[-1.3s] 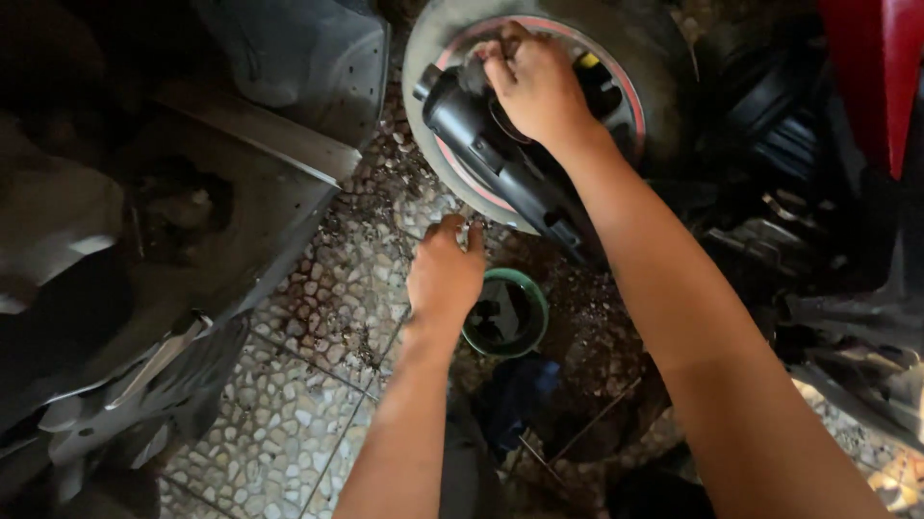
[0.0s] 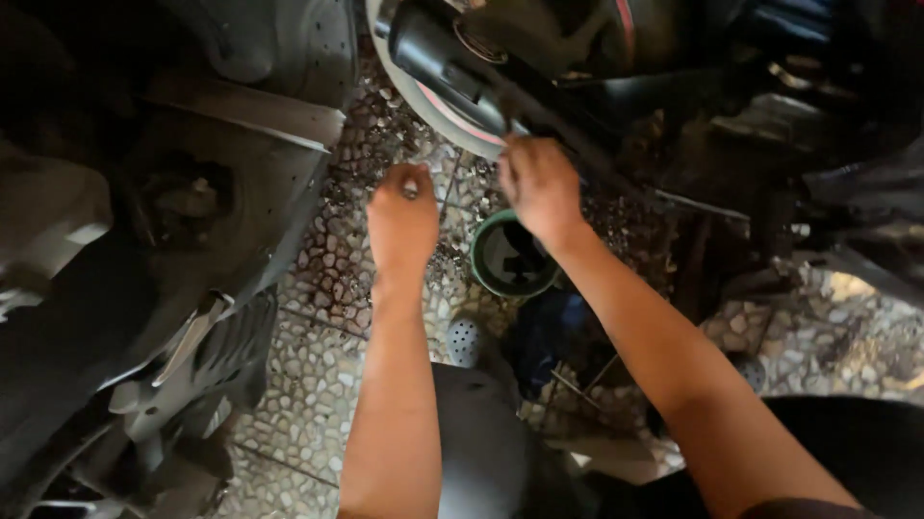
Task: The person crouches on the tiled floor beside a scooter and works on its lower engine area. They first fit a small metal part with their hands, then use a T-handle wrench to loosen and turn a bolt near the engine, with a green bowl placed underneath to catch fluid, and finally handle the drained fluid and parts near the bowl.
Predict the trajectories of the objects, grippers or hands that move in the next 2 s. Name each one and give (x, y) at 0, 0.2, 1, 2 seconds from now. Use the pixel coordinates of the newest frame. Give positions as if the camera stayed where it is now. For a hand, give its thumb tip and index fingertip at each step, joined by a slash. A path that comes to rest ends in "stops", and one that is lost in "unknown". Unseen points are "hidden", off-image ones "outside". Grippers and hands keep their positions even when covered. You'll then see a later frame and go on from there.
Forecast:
small metal part: (410, 187) (407, 190) (403, 193) (393, 197)
left hand: (422, 171)/(420, 175) (422, 173)/(419, 173) (412, 176)/(413, 174) (402, 175)/(401, 178)
right hand: (504, 161)/(507, 143) (514, 171)/(518, 149) (531, 133)/(535, 112) (541, 297)/(539, 283)

